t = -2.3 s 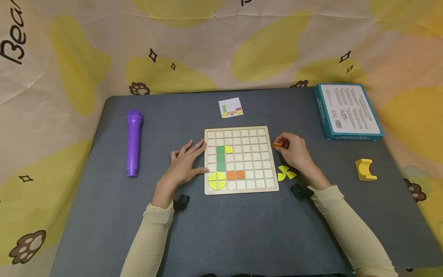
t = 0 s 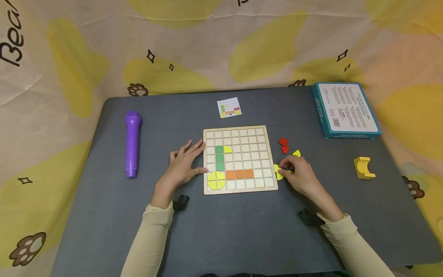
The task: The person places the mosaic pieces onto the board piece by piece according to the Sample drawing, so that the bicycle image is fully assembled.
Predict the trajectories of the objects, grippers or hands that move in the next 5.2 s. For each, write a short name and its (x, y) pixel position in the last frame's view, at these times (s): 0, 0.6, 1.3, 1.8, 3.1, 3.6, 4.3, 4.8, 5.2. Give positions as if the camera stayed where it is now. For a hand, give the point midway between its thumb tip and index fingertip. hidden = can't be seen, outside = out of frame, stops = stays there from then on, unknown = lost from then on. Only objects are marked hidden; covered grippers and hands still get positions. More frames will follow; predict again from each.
yellow quarter-circle tile: (277, 168) (276, 164) (257, 175) stops
yellow quarter-circle tile: (279, 176) (279, 176) (279, 176) (279, 176) (264, 172) stops
right hand: (277, 170) (272, 166) (255, 174) (269, 172) (266, 173) (268, 173) (288, 173) (290, 174) (284, 169)

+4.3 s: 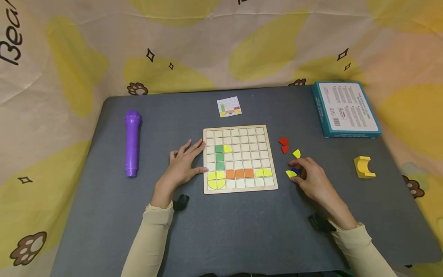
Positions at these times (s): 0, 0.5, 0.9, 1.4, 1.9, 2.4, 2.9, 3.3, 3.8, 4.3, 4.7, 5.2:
yellow quarter-circle tile: (291, 174) (291, 172) (288, 166) (267, 177) (258, 182) stops
yellow quarter-circle tile: (297, 154) (297, 154) (297, 154) (297, 154) (297, 154) (297, 154) (296, 155) (297, 155) (274, 177) (268, 181) stops
right hand: (288, 172) (290, 174) (284, 169) (262, 179) (256, 182) (261, 175) (295, 149) (295, 155) (276, 175) (269, 179) (274, 170) (287, 153)

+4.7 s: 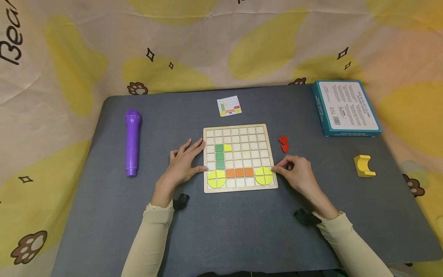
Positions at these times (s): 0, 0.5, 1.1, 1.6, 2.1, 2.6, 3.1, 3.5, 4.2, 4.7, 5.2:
red quarter-circle tile: (284, 148) (284, 148) (278, 145) (261, 153) (257, 163) stops
red square tile: (283, 140) (283, 140) (283, 140) (283, 140) (283, 140) (283, 140) (279, 138) (268, 151) (266, 162) stops
blue semicircle tile: (299, 183) (299, 183) (299, 183) (299, 183) (299, 183) (299, 183) (299, 183) (299, 183) (298, 180) (298, 177) (293, 174)
right hand: (274, 169) (287, 152) (278, 148) (260, 152) (253, 162) (279, 141) (277, 138) (268, 150) (264, 162) (292, 179) (287, 175)

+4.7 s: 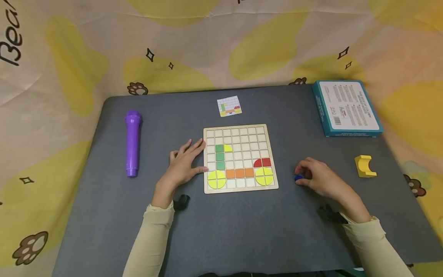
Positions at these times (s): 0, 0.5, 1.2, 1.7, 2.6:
blue semicircle tile: (298, 178) (293, 174) (254, 177) (239, 181) (240, 180)
right hand: (293, 180) (287, 175) (253, 177) (238, 182) (244, 164)

